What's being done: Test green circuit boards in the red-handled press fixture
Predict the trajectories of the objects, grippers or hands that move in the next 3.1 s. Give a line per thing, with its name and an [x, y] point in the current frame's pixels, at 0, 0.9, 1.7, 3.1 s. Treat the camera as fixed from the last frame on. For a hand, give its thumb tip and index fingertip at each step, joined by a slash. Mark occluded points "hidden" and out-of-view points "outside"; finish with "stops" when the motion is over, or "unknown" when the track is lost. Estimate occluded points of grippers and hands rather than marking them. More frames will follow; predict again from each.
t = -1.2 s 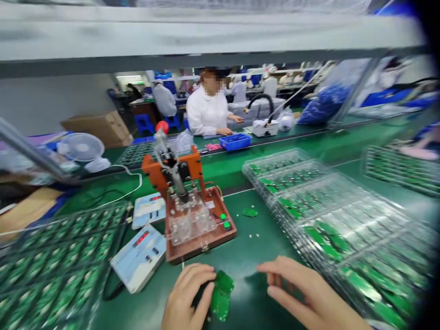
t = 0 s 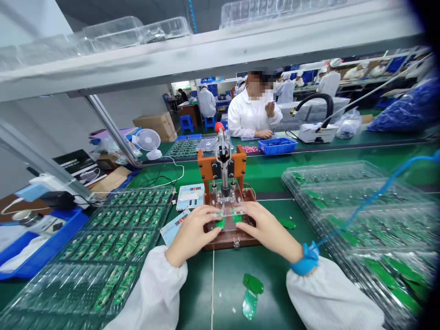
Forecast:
red press lever handle: [219, 127] [219, 127] [218, 117] [225, 179]
left hand: [218, 226]/[222, 221] [219, 226]/[221, 218] [257, 271]/[258, 265] [195, 229]/[194, 200]
right hand: [238, 222]/[234, 212] [239, 223]/[235, 215] [218, 104]/[205, 100] [236, 198]/[223, 193]

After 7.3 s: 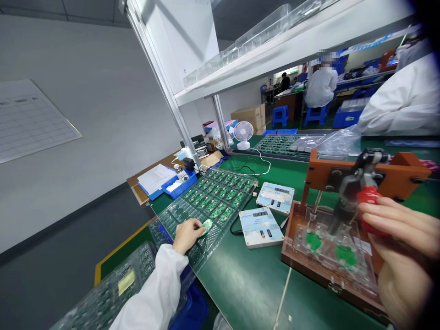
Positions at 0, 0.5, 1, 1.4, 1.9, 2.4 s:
green circuit board: [206, 226] [240, 237] [313, 325] [316, 311] hidden hidden
left hand: [203, 228]/[201, 229] [233, 241]/[232, 240] [297, 319]/[307, 314] [294, 302]/[308, 314] [318, 290]/[303, 296] [328, 319]/[309, 323]

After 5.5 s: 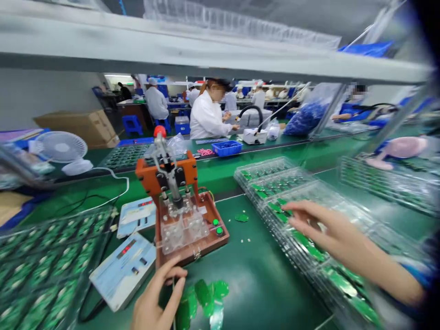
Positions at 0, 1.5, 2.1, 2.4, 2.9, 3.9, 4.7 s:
red press lever handle: [159, 133] [159, 133] [159, 133] [159, 133] [153, 181] [172, 202] [171, 200]
right hand: [289, 223]/[282, 214] [196, 236]/[192, 227] [210, 192]/[206, 191] [174, 126]/[172, 126] [165, 180]/[125, 158] [181, 220]/[162, 216] [181, 220]/[165, 216]

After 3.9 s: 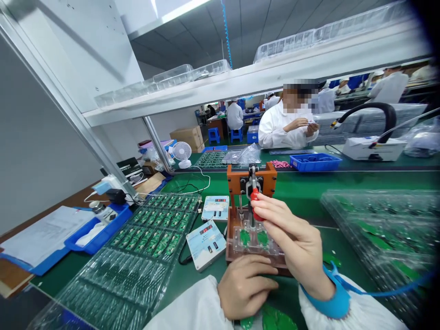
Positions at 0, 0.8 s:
left hand: [268, 286]/[280, 286] [216, 251]/[219, 214]

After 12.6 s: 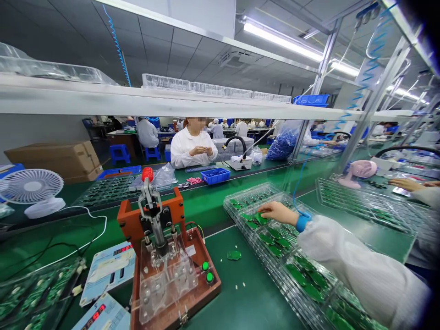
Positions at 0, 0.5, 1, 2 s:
right hand: [257, 212]/[258, 212] [252, 202]/[252, 197] unknown

